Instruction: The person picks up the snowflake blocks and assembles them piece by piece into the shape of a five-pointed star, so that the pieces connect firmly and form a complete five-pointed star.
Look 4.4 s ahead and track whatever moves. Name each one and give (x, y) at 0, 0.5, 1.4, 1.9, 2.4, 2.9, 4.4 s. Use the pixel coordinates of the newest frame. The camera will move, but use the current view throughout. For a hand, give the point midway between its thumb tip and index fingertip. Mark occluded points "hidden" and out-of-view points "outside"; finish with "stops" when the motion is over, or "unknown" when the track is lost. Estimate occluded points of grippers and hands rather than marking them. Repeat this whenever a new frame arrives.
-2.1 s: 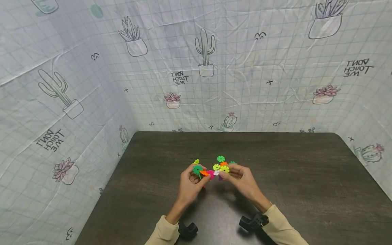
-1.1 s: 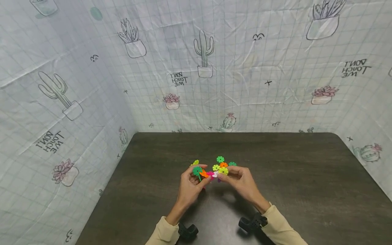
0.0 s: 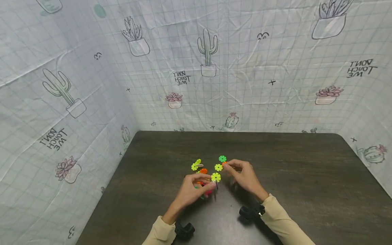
orange snowflake block: (225, 165) (225, 164) (229, 170) (227, 176) (221, 179) (220, 178) (220, 181)
left hand: (220, 181) (216, 178) (214, 174) (213, 173) (215, 174) (216, 174) (219, 181)
right hand: (230, 167) (233, 163) (236, 170) (234, 174) (229, 177) (228, 177) (228, 183)

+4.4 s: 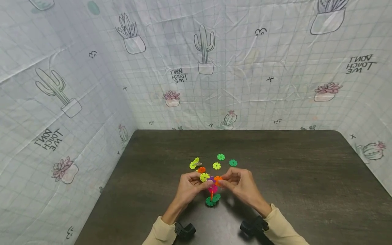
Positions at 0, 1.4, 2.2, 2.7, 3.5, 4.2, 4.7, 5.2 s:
multicolored snowflake block assembly: (212, 189) (197, 180) (187, 182) (186, 182) (192, 184) (197, 186) stops
orange snowflake block: (217, 180) (200, 169) (191, 171) (190, 171) (197, 173) (203, 176) stops
orange, pink and yellow block cluster: hidden (204, 179) (201, 179) (207, 178) (216, 167) (213, 168) (214, 170) (214, 171)
left hand: (217, 180) (203, 168) (196, 169) (196, 170) (202, 172) (208, 174) stops
right hand: (226, 181) (237, 160) (207, 175) (212, 180) (218, 169) (218, 170) (217, 171) (218, 175)

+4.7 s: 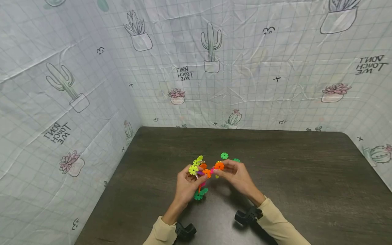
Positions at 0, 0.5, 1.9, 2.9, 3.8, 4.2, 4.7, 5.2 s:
multicolored snowflake block assembly: (202, 184) (202, 185) (194, 189) (201, 191) (210, 191) stops
orange snowflake block: (207, 174) (208, 174) (195, 178) hidden hidden hidden hidden hidden
orange, pink and yellow block cluster: (218, 168) (218, 170) (203, 171) (199, 173) (205, 176) stops
dark green snowflake block: (236, 161) (236, 161) (235, 161) (229, 173) (217, 179) (217, 180) (217, 180) (215, 177)
left hand: (212, 172) (213, 174) (206, 172) (210, 177) (216, 176) (217, 177) stops
right hand: (221, 169) (221, 173) (242, 160) (235, 171) (225, 178) (225, 179) (225, 180) (222, 178)

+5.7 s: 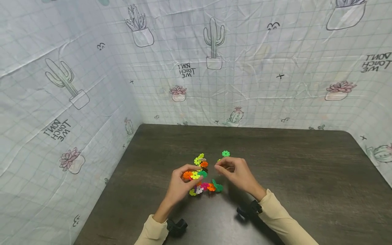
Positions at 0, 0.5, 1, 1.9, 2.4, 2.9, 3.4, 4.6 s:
orange, brown and yellow block cluster: (203, 166) (203, 166) (203, 166) (203, 169) (210, 167) (215, 168) (216, 169) (219, 173)
right hand: (221, 168) (215, 163) (210, 165) (208, 169) (215, 169) (219, 172) (218, 173) (222, 174)

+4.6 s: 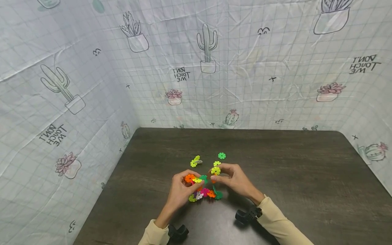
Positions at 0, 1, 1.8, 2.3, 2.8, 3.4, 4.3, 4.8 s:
multicolored snowflake block assembly: (202, 191) (203, 189) (197, 190) (193, 191) (193, 194) (195, 189) (203, 189) (209, 187)
orange, pink and yellow block cluster: (192, 179) (194, 177) (187, 179) (185, 180) (185, 182) (182, 181) hidden hidden
dark green snowflake block: (203, 179) (205, 176) (197, 177) (192, 179) (191, 181) (188, 179) hidden hidden
orange, brown and yellow block cluster: (214, 174) (216, 173) (207, 173) (203, 175) (201, 176) (196, 172) (199, 170) (204, 168)
yellow snowflake block: (217, 164) (217, 164) (217, 164) (217, 164) (217, 164) (219, 167) (211, 174) (215, 175)
left hand: (209, 179) (212, 177) (208, 175) (208, 177) (207, 181) (204, 176) (209, 175) (213, 172)
right hand: (217, 175) (219, 176) (220, 166) (228, 160) (224, 164) (226, 166) (220, 174) (223, 175)

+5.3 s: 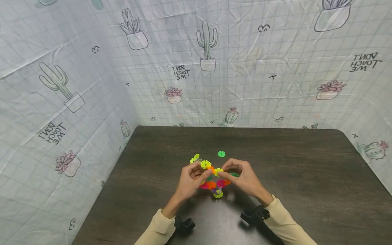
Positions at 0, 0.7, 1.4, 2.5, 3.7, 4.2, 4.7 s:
multicolored snowflake block assembly: (214, 184) (218, 181) (215, 182) (208, 191) (207, 192) (207, 189) (208, 187)
orange, brown and yellow block cluster: (207, 167) (210, 165) (207, 167) (197, 174) (198, 175) (196, 173) (197, 171)
yellow snowflake block: (218, 171) (220, 169) (217, 169) (209, 178) (208, 179) (207, 176) (209, 174)
yellow and white block cluster: (195, 159) (195, 159) (195, 159) (195, 159) (205, 163) (218, 160) (222, 157)
left hand: (217, 170) (221, 167) (220, 169) (211, 176) (212, 178) (212, 176) (214, 174)
right hand: (226, 173) (228, 170) (226, 170) (214, 156) (210, 161) (222, 163) (227, 160)

